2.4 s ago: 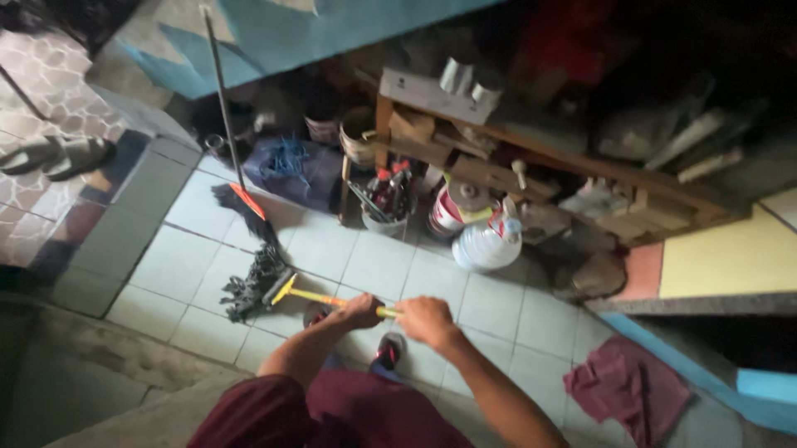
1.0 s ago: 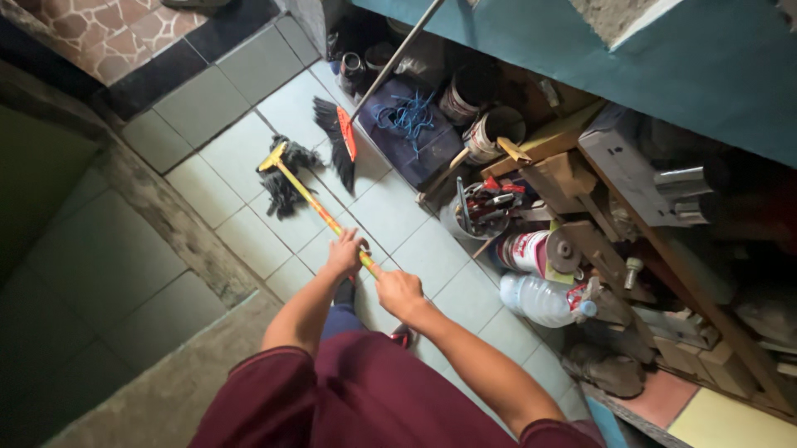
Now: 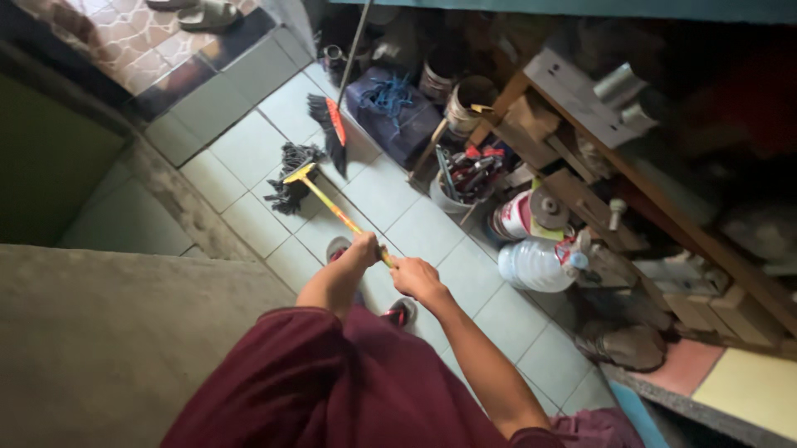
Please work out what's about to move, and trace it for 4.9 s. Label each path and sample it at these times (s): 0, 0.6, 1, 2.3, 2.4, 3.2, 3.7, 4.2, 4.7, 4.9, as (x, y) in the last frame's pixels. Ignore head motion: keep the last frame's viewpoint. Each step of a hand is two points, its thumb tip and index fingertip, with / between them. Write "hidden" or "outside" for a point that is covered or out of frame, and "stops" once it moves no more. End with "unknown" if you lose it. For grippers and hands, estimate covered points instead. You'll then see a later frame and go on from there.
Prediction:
string mop with yellow handle: (326, 202) (301, 167) (268, 133) (320, 190) (313, 177) (251, 125) (291, 155) (380, 217) (418, 254) (411, 246)
left hand: (380, 235)/(381, 228) (346, 202)/(342, 198) (304, 168)/(301, 165) (370, 226)/(352, 221) (355, 222)/(341, 213) (301, 176)/(286, 166) (335, 212)/(333, 190) (428, 257)/(428, 250) (478, 286)/(467, 288) (472, 282)/(473, 282)
right hand: (394, 272)/(393, 270) (359, 243)/(351, 229) (313, 194)/(312, 187) (389, 256)/(384, 252) (371, 247)/(366, 244) (307, 207)/(301, 192) (366, 231)/(363, 220) (460, 279)/(460, 267) (521, 310)/(524, 307) (518, 303)/(517, 305)

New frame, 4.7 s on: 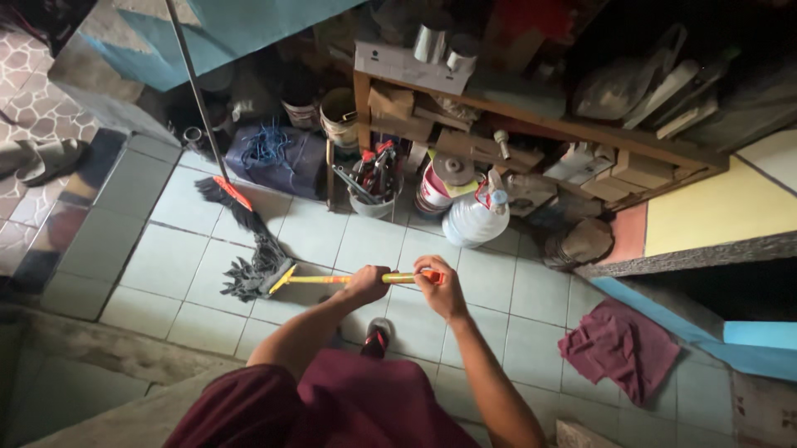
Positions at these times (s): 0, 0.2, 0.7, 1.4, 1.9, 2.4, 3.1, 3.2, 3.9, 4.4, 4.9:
string mop with yellow handle: (314, 280) (300, 278) (218, 269) (202, 269) (234, 265) (344, 267) (412, 278) (406, 276) (323, 279) (276, 274) (262, 286)
left hand: (393, 274)/(387, 281) (383, 274)/(386, 274) (301, 264)/(304, 263) (263, 278)/(260, 270) (285, 281)/(267, 263) (386, 286)/(376, 266) (445, 303)/(446, 297) (445, 297)/(443, 291) (377, 276)/(374, 270) (337, 276)/(334, 272) (320, 288)/(315, 280)
right hand: (414, 277)/(416, 273) (406, 273)/(405, 275) (306, 251)/(303, 260) (266, 267)/(268, 273) (283, 278)/(288, 282) (410, 285)/(407, 287) (492, 292)/(499, 297) (487, 279)/(494, 283) (396, 243)/(405, 246) (354, 244)/(360, 245) (333, 260)/(341, 262)

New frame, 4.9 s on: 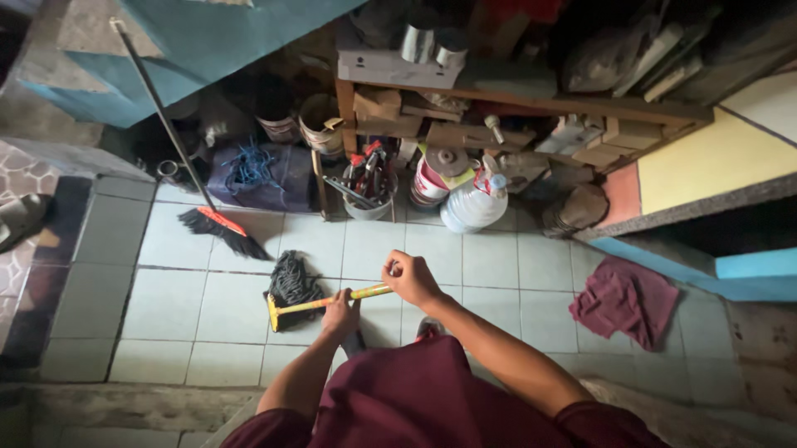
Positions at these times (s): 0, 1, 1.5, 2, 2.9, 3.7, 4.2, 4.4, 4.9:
string mop with yellow handle: (308, 306) (300, 300) (400, 261) (408, 262) (332, 276) (328, 272) (262, 318) (257, 324) (303, 292)
left hand: (360, 296)/(352, 289) (350, 292)/(344, 267) (431, 270)/(439, 262) (435, 284)/(442, 277) (375, 278)/(377, 270) (396, 268)/(392, 264) (338, 308)/(331, 302) (331, 320)/(320, 307) (372, 290)/(369, 274)
right hand: (383, 269)/(392, 269) (374, 278)/(389, 292) (478, 269)/(486, 293) (501, 288)/(505, 313) (419, 251)/(421, 279) (430, 269)/(438, 264) (365, 306)/(372, 297) (357, 313)/(360, 305) (406, 289)/(392, 287)

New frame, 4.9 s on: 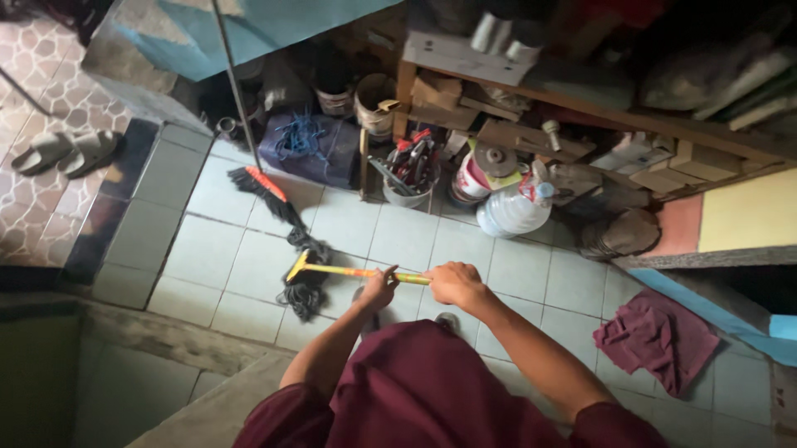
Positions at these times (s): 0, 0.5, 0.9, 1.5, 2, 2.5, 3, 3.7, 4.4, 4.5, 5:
string mop with yellow handle: (334, 270) (411, 264) (364, 290) (314, 288) (365, 270) (435, 264) (475, 269) (546, 317) (470, 288) (460, 281) (492, 283)
left hand: (400, 279)/(399, 263) (472, 293)/(466, 291) (432, 322)/(425, 318) (377, 292)/(367, 278) (446, 276)/(445, 273) (525, 225)/(517, 224) (504, 224)/(489, 243) (508, 315)/(496, 302) (385, 283)/(366, 292) (368, 281)/(349, 293) (418, 279)/(399, 286)
right hand: (437, 285)/(422, 280) (514, 313)/(504, 303) (465, 335)/(450, 328) (394, 291)/(386, 279) (488, 284)/(479, 273) (535, 246)/(540, 229) (457, 258)/(460, 247) (508, 307)/(509, 304) (412, 294)/(419, 286) (401, 291)/(406, 283) (442, 289)/(445, 284)

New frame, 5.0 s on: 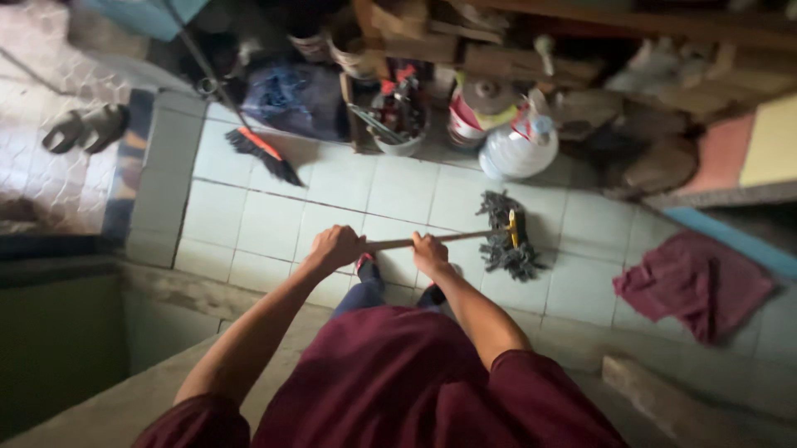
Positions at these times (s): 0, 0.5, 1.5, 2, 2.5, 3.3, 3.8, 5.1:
string mop with yellow handle: (458, 236) (542, 255) (421, 233) (456, 237) (532, 265) (390, 231) (370, 238) (432, 233)
left hand: (367, 239)/(351, 248) (468, 255)/(450, 261) (321, 256)/(306, 277) (362, 246)/(349, 250) (453, 264)/(446, 259) (296, 247)/(281, 253) (259, 243)/(246, 250) (351, 253)/(343, 256)
right hand: (411, 245)/(415, 240) (492, 255)/(497, 247) (377, 253)/(372, 244) (404, 247)/(405, 238) (482, 262)/(485, 255) (348, 244)/(351, 236) (329, 247)/(332, 239) (384, 244)/(386, 238)

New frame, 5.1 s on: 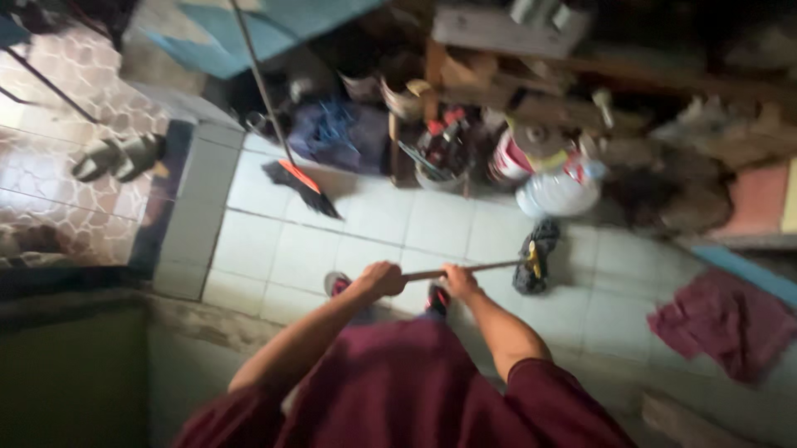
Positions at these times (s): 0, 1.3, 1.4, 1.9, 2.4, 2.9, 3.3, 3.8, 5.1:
string mop with yellow handle: (486, 268) (493, 269) (504, 274) (465, 262) (374, 235) (449, 248) (511, 281) (464, 268) (491, 270)
left hand: (405, 281)/(394, 283) (417, 268)/(400, 268) (433, 269)/(416, 269) (374, 272)/(366, 277) (259, 265)/(252, 267) (363, 255)/(354, 264) (445, 282)/(437, 281) (369, 268)/(360, 272) (400, 272)/(400, 272)
right hand: (435, 275)/(437, 268) (450, 269)/(447, 264) (462, 273)/(460, 267) (419, 272)/(419, 266) (320, 264)/(318, 254) (403, 257)/(405, 250) (478, 276)/(477, 273) (413, 271)/(413, 264) (441, 276)/(443, 264)

